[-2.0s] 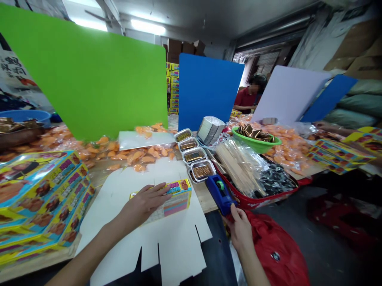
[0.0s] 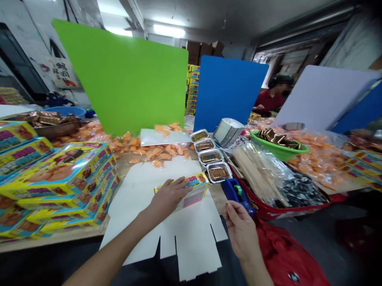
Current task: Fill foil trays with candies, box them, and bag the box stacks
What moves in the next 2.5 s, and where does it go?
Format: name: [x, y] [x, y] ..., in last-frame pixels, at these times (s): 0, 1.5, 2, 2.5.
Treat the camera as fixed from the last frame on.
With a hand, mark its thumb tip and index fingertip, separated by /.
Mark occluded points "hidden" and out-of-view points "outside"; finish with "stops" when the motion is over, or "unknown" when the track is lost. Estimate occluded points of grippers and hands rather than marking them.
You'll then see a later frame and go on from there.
yellow printed toy box: [184, 191] [187, 192] [141, 155] [38, 161]
left hand: [182, 193]/[192, 190] [178, 200]/[181, 198] [136, 186]/[147, 177] [111, 190]/[118, 177]
right hand: [228, 206]/[228, 204] [186, 194]/[197, 195] unknown

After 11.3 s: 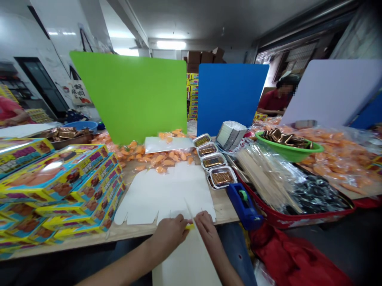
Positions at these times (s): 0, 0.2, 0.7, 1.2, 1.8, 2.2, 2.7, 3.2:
yellow printed folding box with white interior: [185, 254] [187, 253] [178, 216] [172, 194] stops
clear packet of wooden skewers: hidden hidden hidden hidden [175, 196] [169, 199] [178, 203] [179, 203]
foil tray with brown candies: [213, 161] [213, 161] [213, 161] [213, 161] [213, 161] [213, 161] [214, 162] [224, 161]
right hand: [195, 219]/[194, 231] [195, 216]/[194, 229] [207, 196]/[205, 195] [248, 177]/[245, 179] [192, 205]/[186, 206] [183, 209]/[182, 210] [223, 160]/[227, 160] [230, 157]/[233, 161]

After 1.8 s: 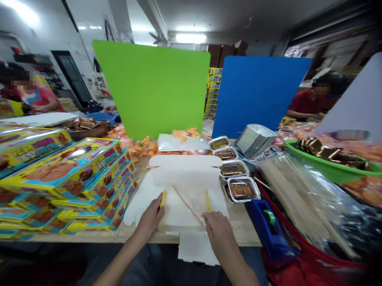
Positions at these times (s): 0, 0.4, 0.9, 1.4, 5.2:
yellow printed folding box with white interior: [186, 203] [186, 201] [187, 203] [188, 201] [199, 210]
clear packet of wooden skewers: [188, 204] [181, 206] [191, 212] [192, 212] [182, 197]
foil tray with brown candies: [233, 168] [233, 168] [234, 169] [248, 172] [209, 216]
left hand: [163, 205]/[162, 193] [163, 203]/[164, 190] [185, 230]/[190, 209] [187, 233]/[189, 212] [154, 192]/[150, 188]
right hand: [208, 219]/[200, 218] [197, 220]/[195, 221] [246, 169]/[250, 169] [258, 169]/[260, 173] [222, 215]/[223, 208]

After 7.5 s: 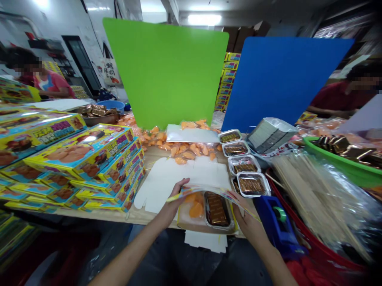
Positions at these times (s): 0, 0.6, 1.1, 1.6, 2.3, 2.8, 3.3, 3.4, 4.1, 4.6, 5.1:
yellow printed folding box with white interior: [207, 207] [209, 210] [209, 218] [196, 200] [201, 200] [201, 201] [201, 202] [202, 202] [203, 203] [202, 206] [199, 204]
foil tray with brown candies: [217, 210] [219, 225] hidden hidden hidden hidden hidden hidden hidden hidden hidden
left hand: [186, 191]/[189, 181] [189, 213]/[192, 200] [180, 238]/[193, 215] [179, 202]/[180, 188] [178, 196]/[179, 185] [168, 181]/[167, 182] [170, 183]/[165, 199] [169, 189]/[166, 201] [179, 194]/[179, 189] [177, 205]/[180, 191] [171, 208]/[182, 192]
right hand: [233, 204]/[228, 192] [231, 214]/[228, 197] [231, 230]/[229, 211] unknown

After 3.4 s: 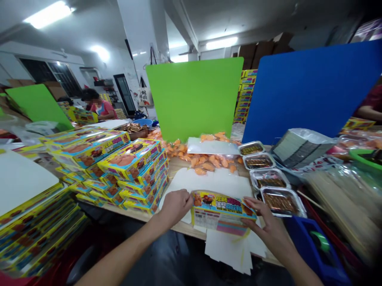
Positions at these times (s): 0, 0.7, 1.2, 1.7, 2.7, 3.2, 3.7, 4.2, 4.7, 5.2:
yellow printed folding box with white interior: [222, 212] [223, 213] [222, 216] [219, 213] [226, 212] [227, 213] [227, 215] [228, 216] [228, 216] [232, 213]
left hand: [191, 196]/[188, 207] [200, 201]/[200, 197] [198, 211]/[201, 199] [193, 212]/[203, 199] [218, 215]/[231, 215] [218, 215]/[232, 214] [219, 216]/[232, 215] [221, 216]/[232, 215] [220, 215]/[232, 213] [229, 215]/[233, 214]
right hand: [245, 218]/[245, 202] [244, 207]/[247, 206] [243, 222]/[239, 204] [245, 219]/[239, 205] [249, 219]/[246, 200] [350, 278]/[349, 282] [356, 276]/outside outside outside [304, 269]/[305, 276]

